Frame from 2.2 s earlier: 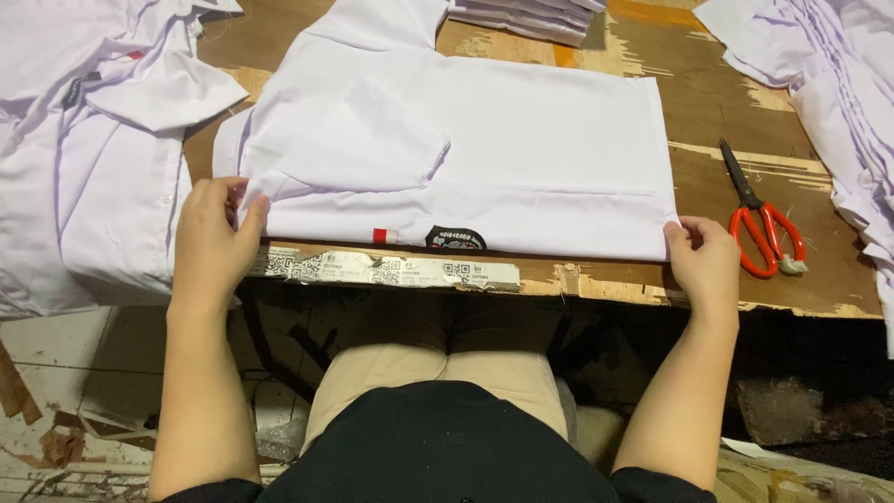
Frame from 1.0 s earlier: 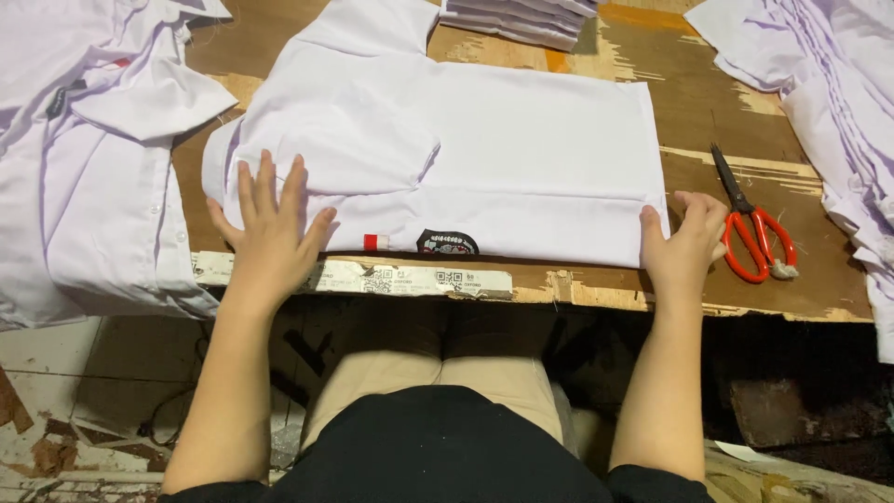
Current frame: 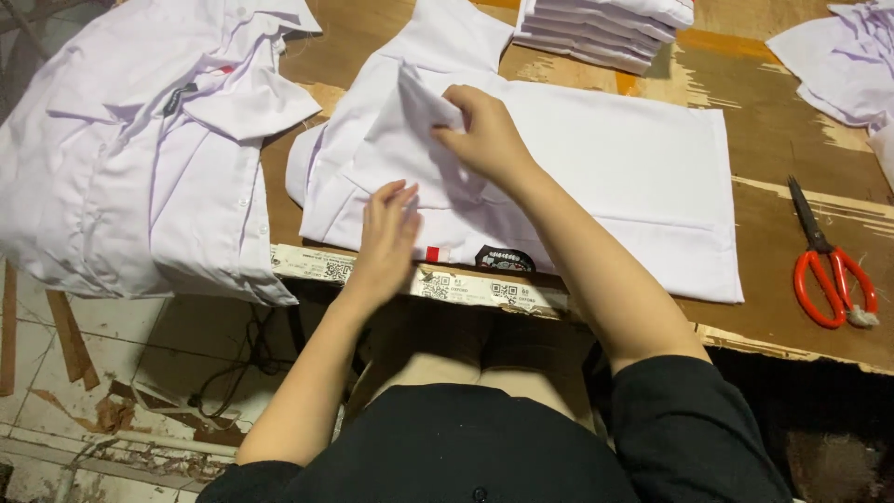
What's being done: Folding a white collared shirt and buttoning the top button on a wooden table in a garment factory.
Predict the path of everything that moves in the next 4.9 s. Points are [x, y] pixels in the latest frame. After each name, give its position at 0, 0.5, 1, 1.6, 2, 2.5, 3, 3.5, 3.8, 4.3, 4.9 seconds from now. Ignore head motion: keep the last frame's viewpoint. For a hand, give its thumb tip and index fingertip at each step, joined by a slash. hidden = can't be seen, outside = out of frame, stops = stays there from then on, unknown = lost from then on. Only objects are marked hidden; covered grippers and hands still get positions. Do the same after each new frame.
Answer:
white collared shirt with black badge: [514, 182] [505, 172] [501, 173] [505, 168] [504, 168] [506, 178] [511, 180] [506, 200] [499, 206] [504, 195] [503, 192]
left hand: [414, 215]/[418, 187] [378, 175]/[384, 155] [370, 183]/[349, 136] [406, 195]/[403, 170] [421, 137]/[411, 89] [390, 56]/[374, 53] [361, 75]/[349, 70] [345, 190]/[346, 190] [305, 94]/[300, 112] [339, 85]/[312, 103] [342, 97]/[338, 80]
right hand: [435, 135]/[440, 114] [474, 218]/[481, 237] [475, 204]/[473, 202] [466, 222]/[468, 174] [648, 137]/[656, 118] [700, 116]/[731, 122] [767, 169]/[768, 160] [767, 215]/[741, 220] [760, 179]/[756, 195] [723, 160]/[735, 185] [729, 174]/[731, 172]

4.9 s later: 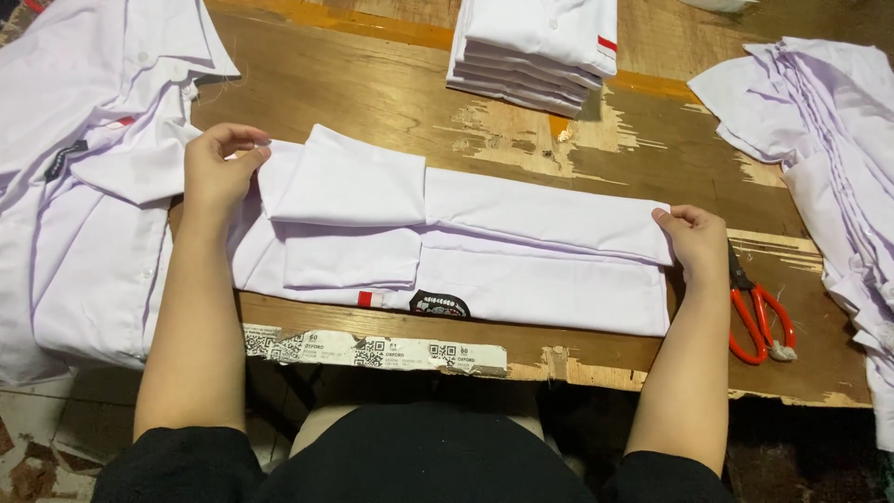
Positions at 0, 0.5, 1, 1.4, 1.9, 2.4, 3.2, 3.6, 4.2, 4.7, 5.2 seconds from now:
left hand: [266, 150]/[260, 133] [253, 137]/[252, 127] [311, 193]/[278, 166] [309, 213]/[293, 176] [307, 222]/[294, 190] [305, 230]/[300, 205] [384, 209]/[370, 180] [350, 181]/[327, 162] [330, 179]/[306, 157] stops
right hand: [660, 214]/[662, 211] [660, 215]/[668, 216] [456, 218]/[461, 194] [420, 195]/[434, 171] [420, 210]/[424, 220] [426, 205]/[422, 215] [385, 240]/[397, 201] [415, 210]/[436, 186] [516, 194]/[539, 174] [637, 216]/[662, 201] [643, 218]/[672, 208]

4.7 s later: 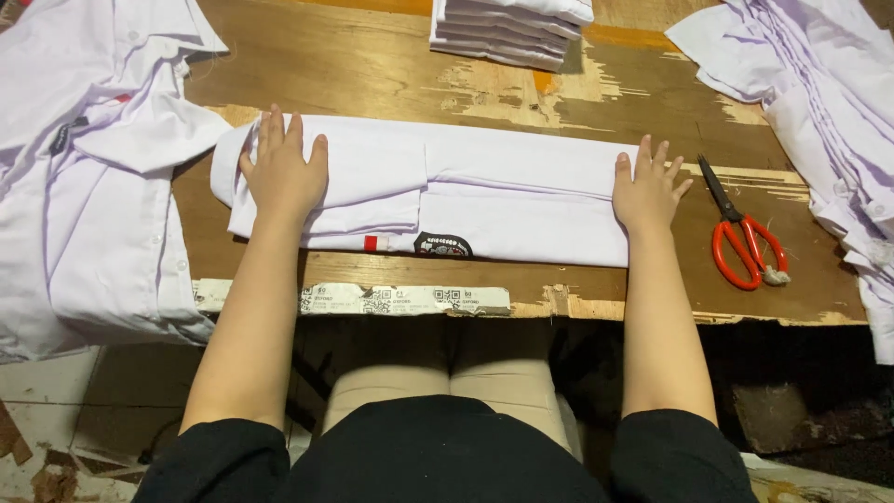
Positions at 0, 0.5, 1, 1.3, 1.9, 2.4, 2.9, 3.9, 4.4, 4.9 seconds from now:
white collared shirt with black badge: [440, 193] [440, 191] [441, 192] [439, 191] [446, 190] [445, 200] [404, 171] [377, 176] [369, 186] [365, 186]
left hand: [321, 138]/[297, 120] [321, 138]/[299, 121] [322, 140]/[303, 126] [316, 141]/[310, 134] [319, 187]/[285, 154] [256, 200]/[238, 171] outside [353, 335]/[386, 327] [344, 365]/[359, 311] [330, 350]/[362, 325]
right hand: [623, 156]/[647, 142] [629, 159]/[657, 148] [647, 164]/[662, 160] [642, 174]/[652, 181] [638, 188]/[658, 205] [645, 213]/[664, 205] [517, 331]/[519, 305] [510, 358]/[510, 307] [504, 328]/[450, 290] [486, 318]/[458, 306]

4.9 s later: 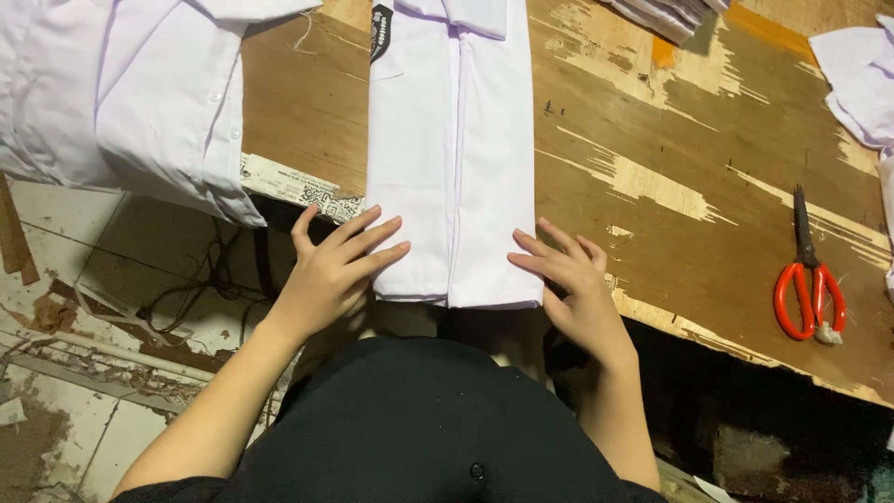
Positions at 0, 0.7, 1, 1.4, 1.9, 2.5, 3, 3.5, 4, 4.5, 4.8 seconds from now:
white collared shirt with black badge: [453, 105] [447, 85] [447, 85] [449, 81] [446, 78] [451, 76] [451, 69] stops
left hand: [364, 265]/[405, 251] [376, 176]/[363, 179] [377, 153]/[368, 152] [375, 139]/[366, 143] [381, 164]/[358, 120] [442, 234]/[457, 182] [436, 188]/[443, 147] [402, 175]/[378, 124] [447, 184]/[449, 140] [460, 140]/[451, 133] [456, 139]/[459, 132]
right hand: [530, 283]/[507, 262] [523, 183]/[519, 195] [531, 171]/[527, 196] [524, 166]/[528, 194] [523, 171]/[542, 155] [439, 214]/[455, 161] [443, 204]/[447, 153] [489, 186]/[516, 147] [448, 202]/[469, 144] [453, 184]/[450, 173] [458, 184]/[454, 171]

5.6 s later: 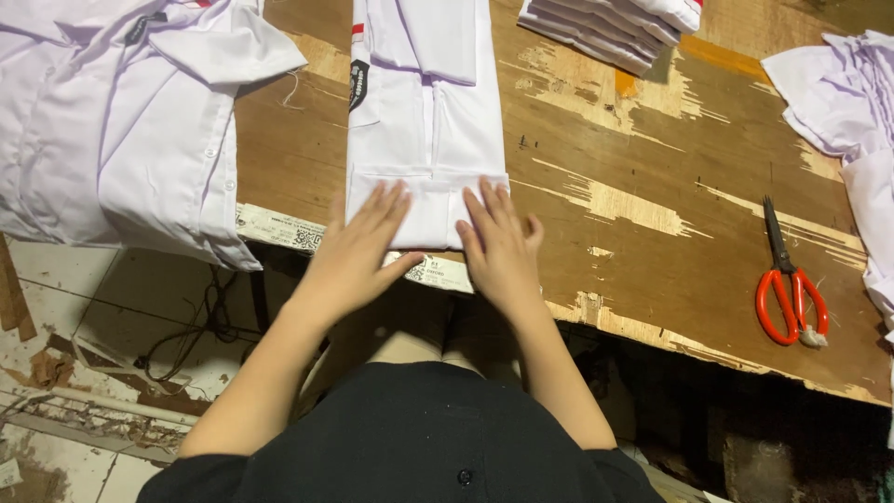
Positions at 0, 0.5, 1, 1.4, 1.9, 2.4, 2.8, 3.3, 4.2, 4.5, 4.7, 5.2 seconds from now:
left hand: [426, 259]/[410, 199] [353, 240]/[344, 213] [347, 239]/[335, 197] [347, 206]/[331, 162] [353, 167]/[347, 131] [351, 169]/[349, 141] [351, 175]/[353, 153] [352, 174]/[355, 154] [354, 167]/[353, 150] stops
right hand: [461, 224]/[462, 194] [504, 246]/[509, 249] [501, 243]/[508, 236] [507, 215]/[514, 196] [502, 191]/[503, 169] [511, 180]/[506, 162] [510, 178]/[507, 169] stops

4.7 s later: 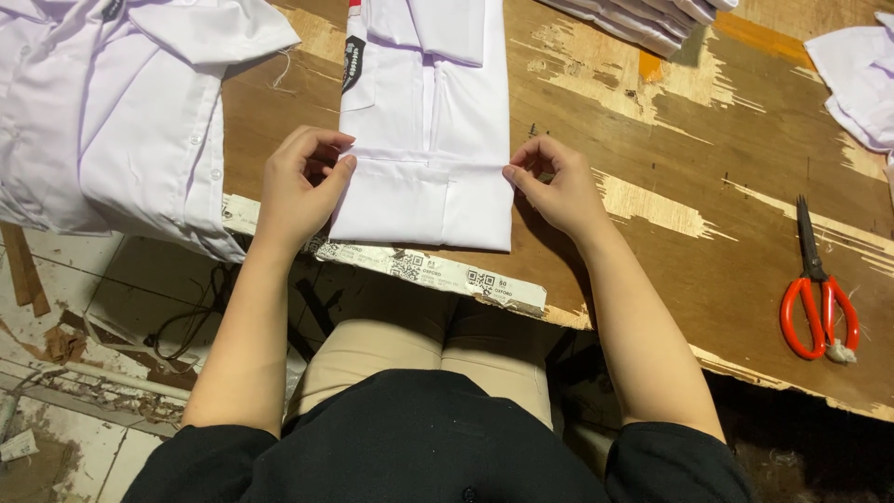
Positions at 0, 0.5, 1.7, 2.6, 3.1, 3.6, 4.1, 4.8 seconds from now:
white collared shirt with black badge: [425, 98] [426, 95] [435, 85] [425, 78] [427, 80] [435, 103] [435, 128] [430, 150]
left hand: [349, 159]/[350, 142] [351, 162]/[352, 144] [365, 190]/[360, 171] [377, 242]/[384, 212] [358, 240]/[370, 223] [364, 266]/[377, 258] [342, 286]/[379, 240] [332, 310]/[381, 278]
right hand: [513, 169]/[516, 161] [511, 172]/[515, 162] [502, 178]/[508, 165] [479, 256]/[475, 219] [480, 251]/[475, 233] [497, 273]/[486, 264] [488, 318]/[486, 240] [494, 334]/[492, 260]

